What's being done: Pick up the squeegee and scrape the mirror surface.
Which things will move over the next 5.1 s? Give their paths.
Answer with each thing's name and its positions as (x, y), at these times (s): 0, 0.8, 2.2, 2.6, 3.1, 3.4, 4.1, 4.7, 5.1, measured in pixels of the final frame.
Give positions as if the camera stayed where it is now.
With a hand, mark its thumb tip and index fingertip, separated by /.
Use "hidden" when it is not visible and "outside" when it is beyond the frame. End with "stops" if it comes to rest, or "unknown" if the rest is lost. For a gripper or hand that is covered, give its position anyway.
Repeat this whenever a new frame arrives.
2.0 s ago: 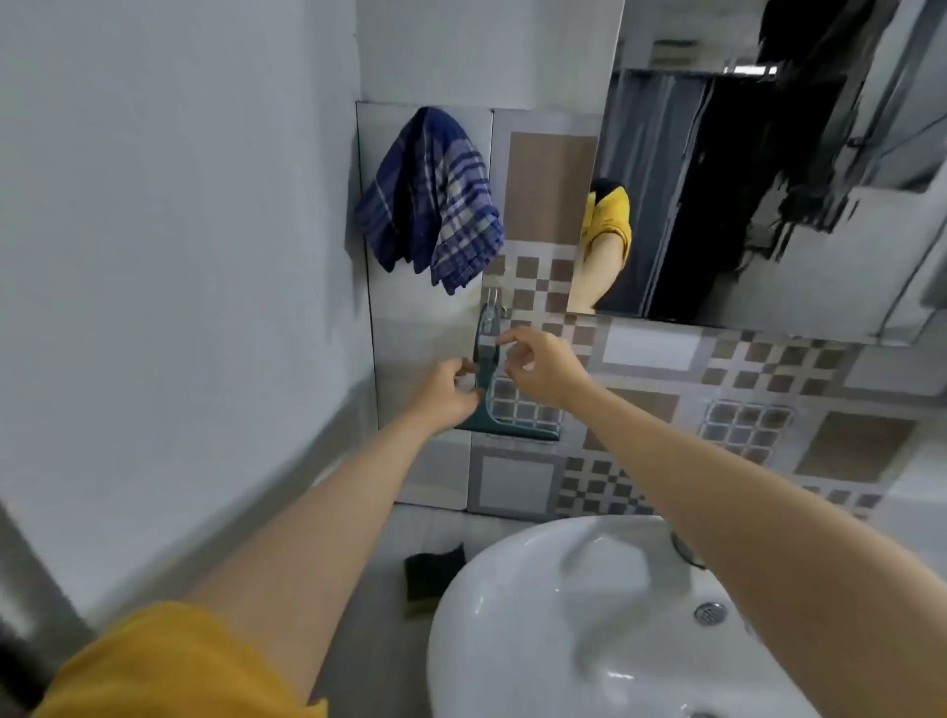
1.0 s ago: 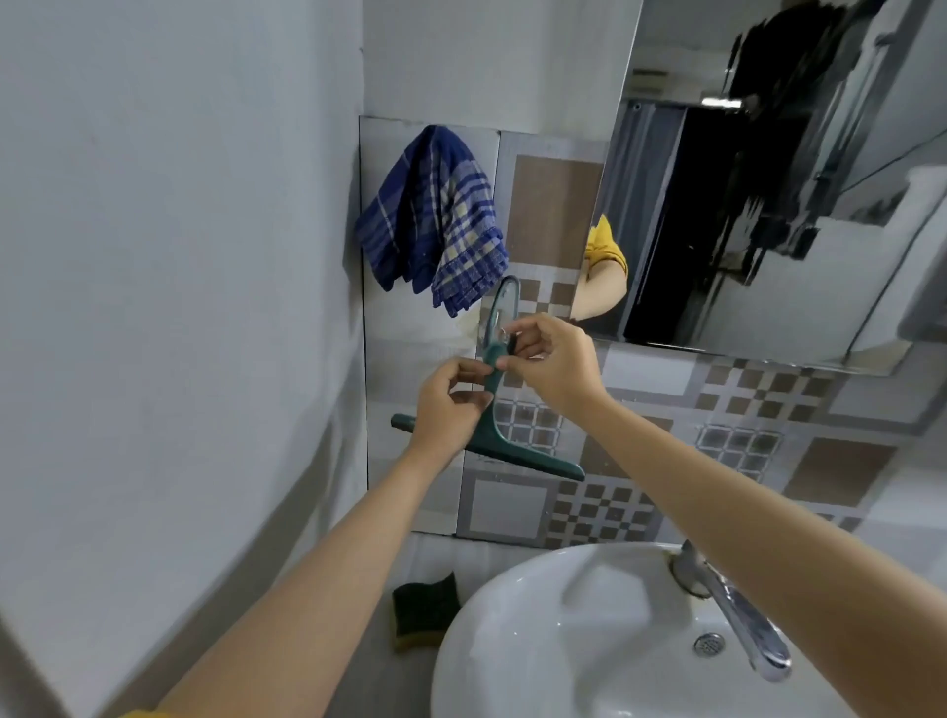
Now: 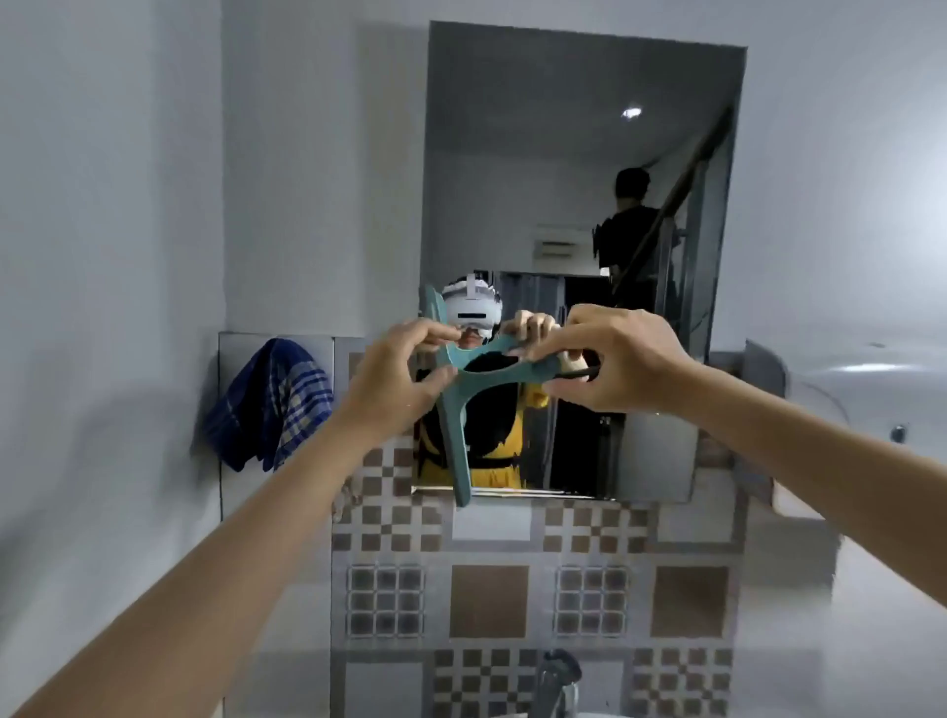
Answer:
teal squeegee: (481, 379) (479, 85) (720, 110) (728, 141) (663, 174) (570, 192) (487, 213) (644, 219) (669, 232)
left hand: (458, 369)/(460, 337) (426, 340)/(419, 257) (424, 347)/(420, 261) (421, 347)/(417, 263) (420, 341)/(417, 262) stops
right hand: (545, 384)/(529, 357) (508, 76)/(513, 53) (755, 125)/(776, 116) (743, 165)/(759, 173) (660, 187)/(668, 200) (563, 205)/(574, 219) (500, 253)/(516, 254) (672, 254)/(686, 241) (693, 269)/(708, 259)

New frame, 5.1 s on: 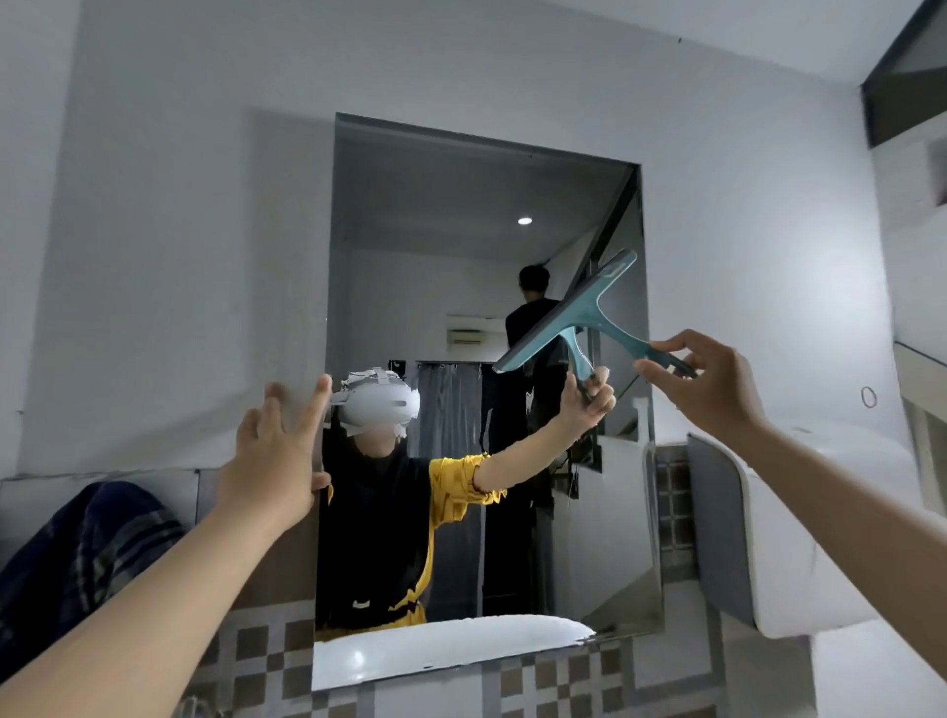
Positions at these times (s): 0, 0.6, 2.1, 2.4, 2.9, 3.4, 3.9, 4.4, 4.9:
teal squeegee: (605, 326) (612, 356) (430, 402) (474, 408) (572, 422) (627, 446) (619, 472) (540, 485) (385, 489)
left hand: (324, 460)/(319, 369) (326, 462)/(317, 370) (331, 566)/(317, 476) (340, 571)/(320, 476) (331, 577)/(318, 475) (332, 576)/(315, 473) (334, 571)/(315, 473) (337, 565)/(313, 470) (319, 657)/(312, 544)
right hand: (636, 364)/(648, 353) (631, 397)/(648, 401) (447, 457)/(473, 449) (500, 457)/(521, 442) (609, 477)/(625, 457) (660, 500)/(678, 484) (617, 518)/(637, 528) (522, 491)/(539, 512) (360, 536)/(383, 551)

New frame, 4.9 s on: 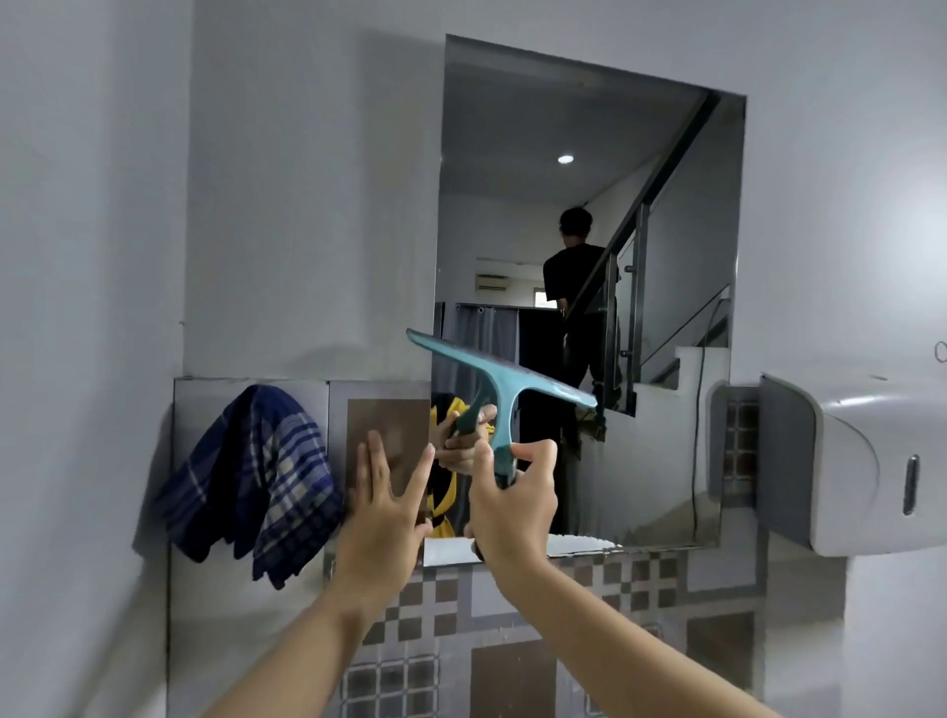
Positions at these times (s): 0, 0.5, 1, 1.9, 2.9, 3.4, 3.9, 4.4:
teal squeegee: (505, 404) (535, 409) (576, 421) (722, 479) (610, 512) (530, 520) (539, 542) (544, 560)
left hand: (430, 541)/(423, 451) (432, 530)/(426, 449) (431, 533)/(424, 452) (425, 537)/(421, 452) (434, 545)/(422, 460) (427, 551)/(408, 477) (422, 561)/(408, 480) (411, 569)/(407, 481)
right hand: (482, 442)/(505, 454) (552, 469)/(576, 462) (603, 477)/(622, 457) (750, 533)/(772, 528) (587, 532)/(600, 554) (513, 574)/(538, 585) (533, 610)/(556, 612) (549, 637)/(572, 624)

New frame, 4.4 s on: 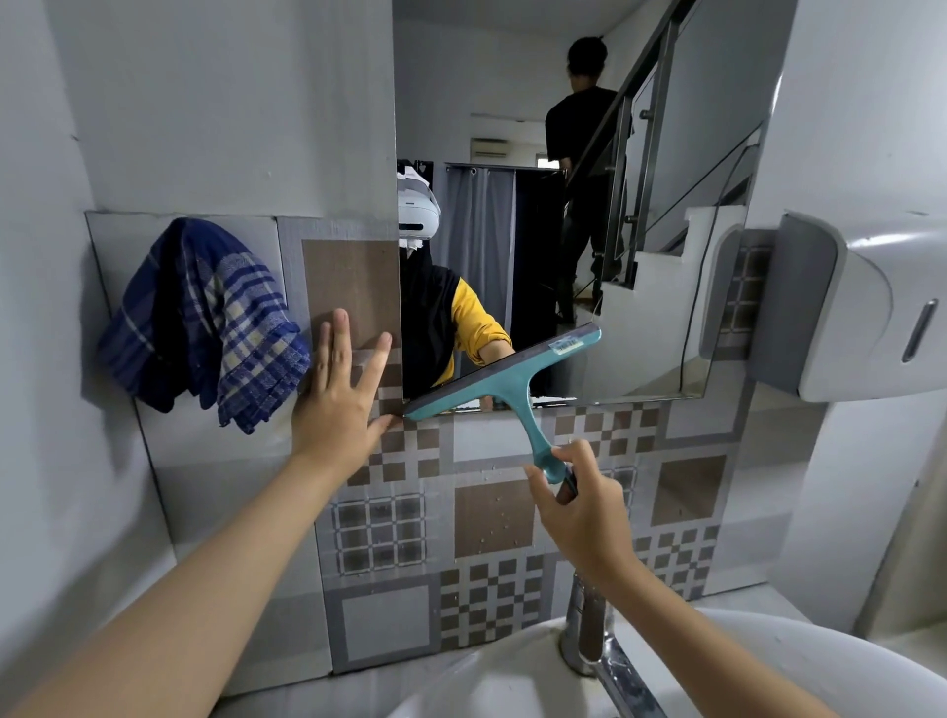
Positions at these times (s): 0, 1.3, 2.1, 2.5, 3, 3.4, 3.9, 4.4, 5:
teal squeegee: (524, 409) (621, 427) (696, 446) (709, 447) (561, 452) (464, 528) (395, 540) (345, 540) (334, 556)
left hand: (392, 420)/(380, 334) (401, 422)/(377, 335) (400, 422)/(376, 336) (397, 430)/(376, 337) (507, 439)/(488, 379) (482, 560)/(507, 552) (384, 567)/(398, 526) (326, 557)/(323, 502) (313, 570)/(311, 517)
right hand: (526, 475)/(549, 464) (671, 472)/(679, 461) (750, 500)/(766, 484) (768, 505)/(779, 488) (644, 504)/(647, 467) (558, 571)/(539, 518) (434, 427)/(438, 355) (323, 435)/(331, 397) (314, 457)/(322, 419)

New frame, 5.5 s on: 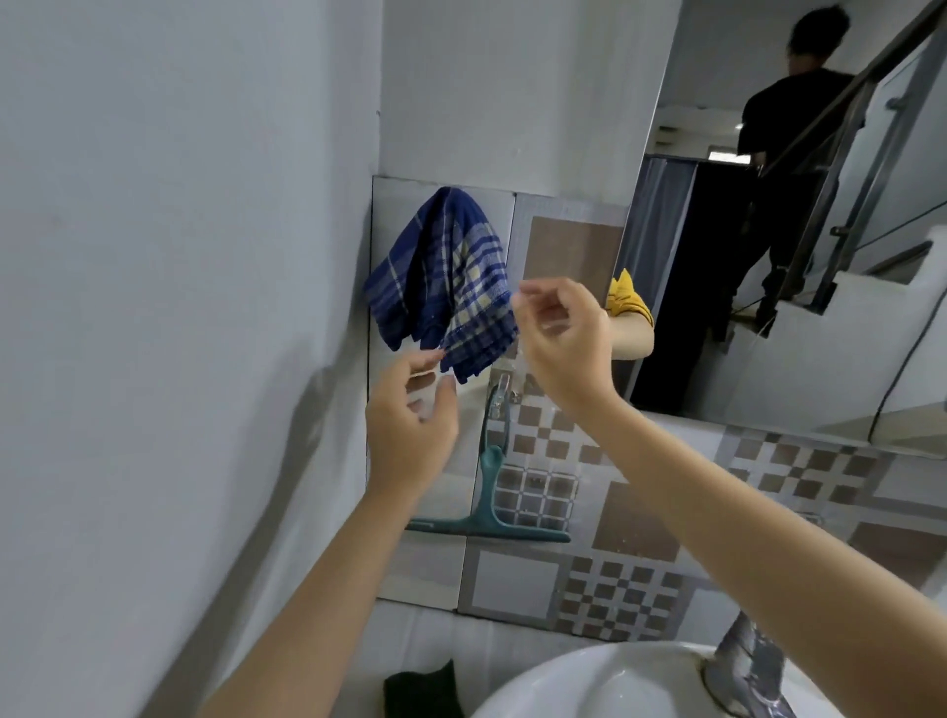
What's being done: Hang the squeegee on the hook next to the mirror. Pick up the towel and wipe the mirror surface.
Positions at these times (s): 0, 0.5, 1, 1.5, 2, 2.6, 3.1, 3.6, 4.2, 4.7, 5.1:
blue plaid towel: (444, 281) (449, 292) (447, 302) (583, 343) (777, 413) (917, 475) outside (910, 452) outside outside outside
left hand: (451, 377)/(445, 351) (454, 288)/(447, 272) (397, 262)/(372, 211) (571, 320)/(528, 242) (865, 319)/(907, 306) outside outside outside outside (824, 99)/outside (680, 202)/(737, 15)
right hand: (517, 296)/(519, 290) (444, 208)/(445, 186) (457, 207)/(450, 177) (619, 223)/(639, 174) (935, 261)/outside outside outside outside outside outside outside

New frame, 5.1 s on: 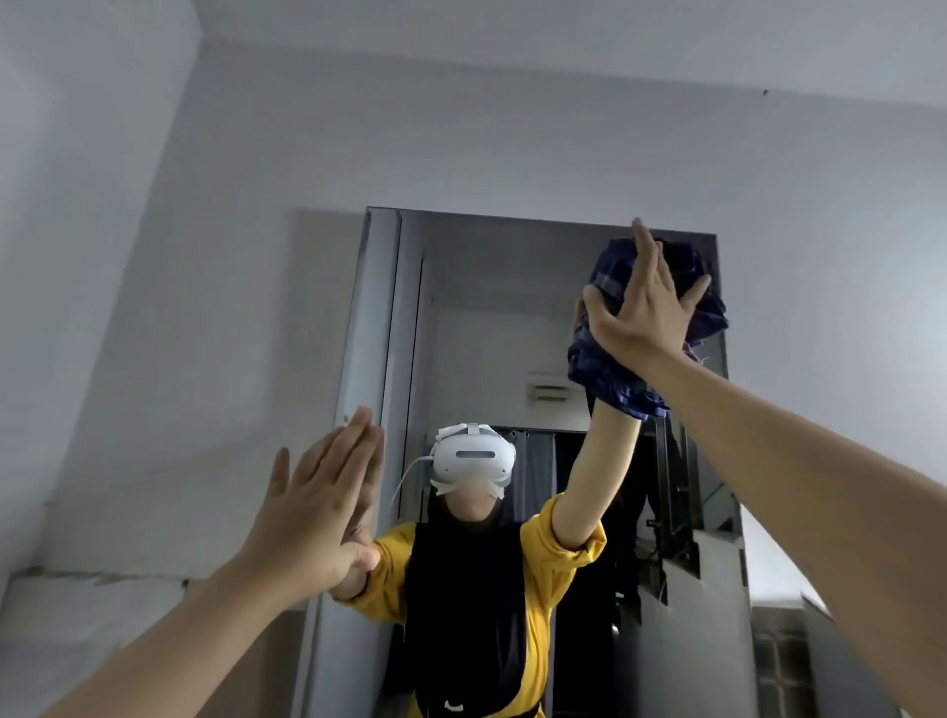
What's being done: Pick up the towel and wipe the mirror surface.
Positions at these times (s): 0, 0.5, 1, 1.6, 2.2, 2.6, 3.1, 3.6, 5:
blue plaid towel: (648, 318) (446, 279) (449, 354) (692, 407) (594, 465) (449, 443) (412, 454) (601, 489) (380, 501)
left hand: (373, 573)/(376, 423) (377, 596)/(358, 444) (380, 541)/(340, 450) (386, 551)/(346, 428) (360, 621)/(349, 474) (340, 635)/(331, 492) (334, 635)/(318, 506) (325, 684)/(321, 509) outside/(305, 593)
right hand: (593, 287)/(637, 224) (398, 249)/(422, 198) (398, 363)/(384, 301) (632, 384)/(657, 320) (544, 427)/(598, 377) (393, 416)/(426, 350) (364, 472)/(343, 407) (544, 496)/(540, 425) (325, 503)/(324, 432)

